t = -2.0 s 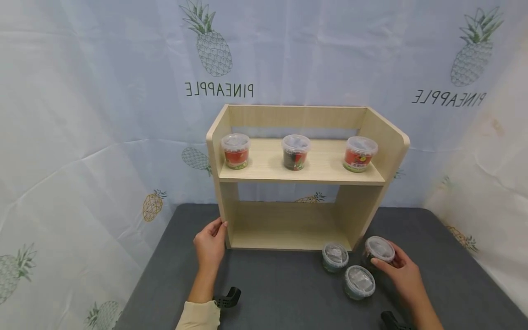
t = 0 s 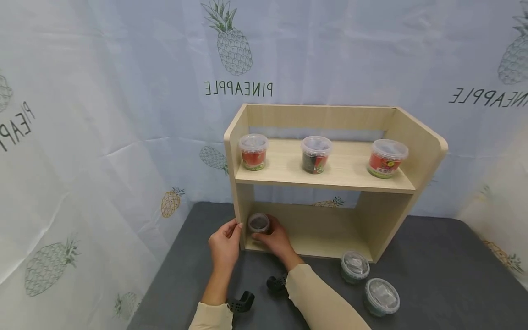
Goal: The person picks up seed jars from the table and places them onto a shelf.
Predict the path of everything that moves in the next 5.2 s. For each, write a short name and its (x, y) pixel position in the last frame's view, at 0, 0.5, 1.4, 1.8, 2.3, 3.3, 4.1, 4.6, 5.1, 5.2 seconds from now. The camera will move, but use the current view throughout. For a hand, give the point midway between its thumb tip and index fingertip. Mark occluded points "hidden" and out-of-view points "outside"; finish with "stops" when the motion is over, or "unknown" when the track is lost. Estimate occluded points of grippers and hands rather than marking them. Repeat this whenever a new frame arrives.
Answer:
right hand: (257, 227) (256, 228) (258, 228) (267, 235) (306, 239) (390, 293) (384, 295) stops

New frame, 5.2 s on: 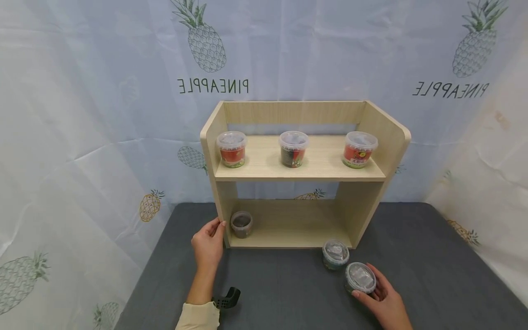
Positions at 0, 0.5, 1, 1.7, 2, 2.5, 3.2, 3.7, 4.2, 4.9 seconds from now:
clear seed jar with green label: (360, 280) (360, 279) (355, 280) (321, 241) (302, 227) (288, 222) (284, 222) stops
right hand: (362, 278) (362, 278) (357, 278) (323, 241) (305, 227) (290, 220) (286, 220) (284, 222) stops

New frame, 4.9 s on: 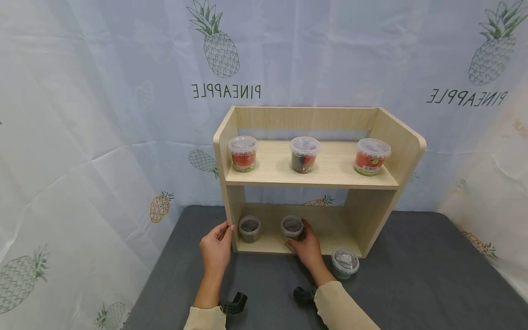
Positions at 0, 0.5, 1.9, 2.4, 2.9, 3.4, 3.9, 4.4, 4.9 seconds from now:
clear seed jar with dark green label: (345, 264) (345, 264) (345, 264) (346, 261) (346, 260) (346, 259) (346, 259) (347, 250) (342, 230)
right hand: (295, 231) (297, 232) (348, 251) (346, 259) (346, 259) (346, 259) (346, 259) (347, 249) (344, 230)

